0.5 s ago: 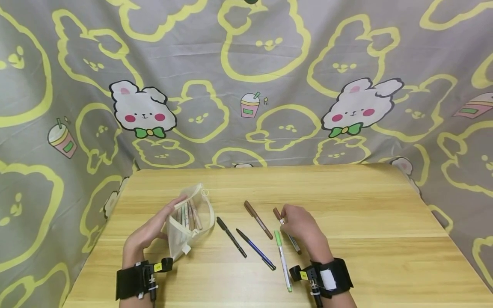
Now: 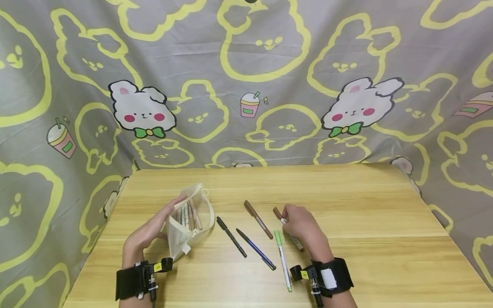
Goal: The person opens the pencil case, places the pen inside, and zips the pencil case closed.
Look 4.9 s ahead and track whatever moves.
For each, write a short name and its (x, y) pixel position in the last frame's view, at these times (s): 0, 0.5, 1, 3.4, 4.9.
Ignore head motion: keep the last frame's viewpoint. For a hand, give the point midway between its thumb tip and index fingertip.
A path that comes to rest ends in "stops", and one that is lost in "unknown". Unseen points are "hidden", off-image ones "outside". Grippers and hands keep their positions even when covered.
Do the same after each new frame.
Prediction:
white marker with brown cap: (286, 227) (287, 226) (287, 223) (244, 213) (198, 211)
right hand: (291, 224) (292, 224) (292, 222) (249, 213) (203, 209)

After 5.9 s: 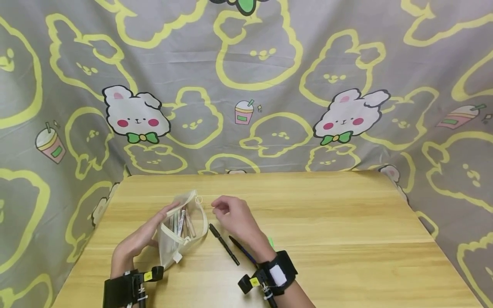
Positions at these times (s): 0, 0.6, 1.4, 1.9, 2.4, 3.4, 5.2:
black pen: (224, 245) (224, 245) (224, 245) (218, 235) (216, 235) (220, 236) (208, 226)
right hand: (217, 209) (242, 217) (229, 234) (229, 246) (228, 251) (230, 241) (215, 227)

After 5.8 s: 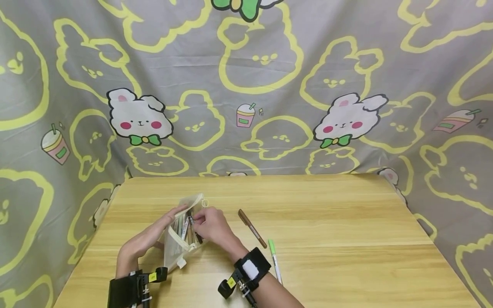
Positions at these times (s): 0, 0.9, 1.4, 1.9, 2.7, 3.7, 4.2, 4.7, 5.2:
white marker with green cap: (277, 268) (277, 268) (277, 268) (277, 268) (288, 261) (280, 235) (277, 233) (275, 229) (262, 224)
right hand: (198, 223) (246, 215) (271, 224) (279, 243) (284, 251) (278, 224) (276, 219) (276, 222) (264, 219)

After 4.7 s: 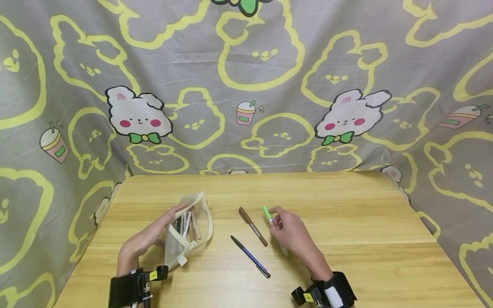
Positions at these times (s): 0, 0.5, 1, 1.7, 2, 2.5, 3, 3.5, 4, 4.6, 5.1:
white marker with green cap: (275, 229) (262, 223) (240, 224) (210, 222) (205, 223) hidden hidden hidden hidden hidden hidden
right hand: (276, 221) (264, 218) (242, 224) (216, 222) (207, 219) (199, 218) (234, 206) (258, 213) (257, 222) (257, 226) (258, 226)

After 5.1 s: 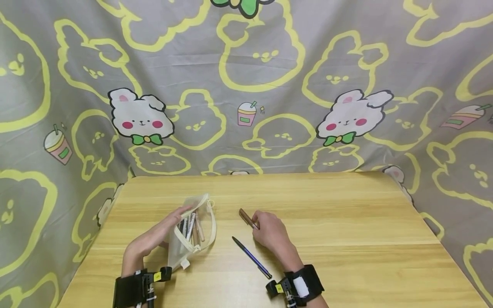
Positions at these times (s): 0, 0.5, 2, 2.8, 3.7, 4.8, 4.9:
brown pen: (253, 225) (253, 221) (239, 223) (218, 226) (191, 227) stops
right hand: (259, 227) (259, 223) (245, 227) (225, 229) (206, 223) (248, 242) (249, 247)

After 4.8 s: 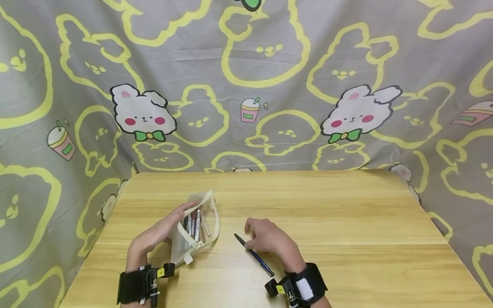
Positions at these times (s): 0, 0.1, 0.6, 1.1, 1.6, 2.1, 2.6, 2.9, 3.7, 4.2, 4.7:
blue pen with black tip: (254, 254) (254, 254) (254, 255) (253, 253) (246, 238) (239, 231) (229, 230) (223, 230) (204, 226) stops
right hand: (250, 240) (251, 245) (255, 251) (255, 249) (247, 232) (241, 224) (235, 230) (230, 232) (207, 219) (218, 215) (234, 210)

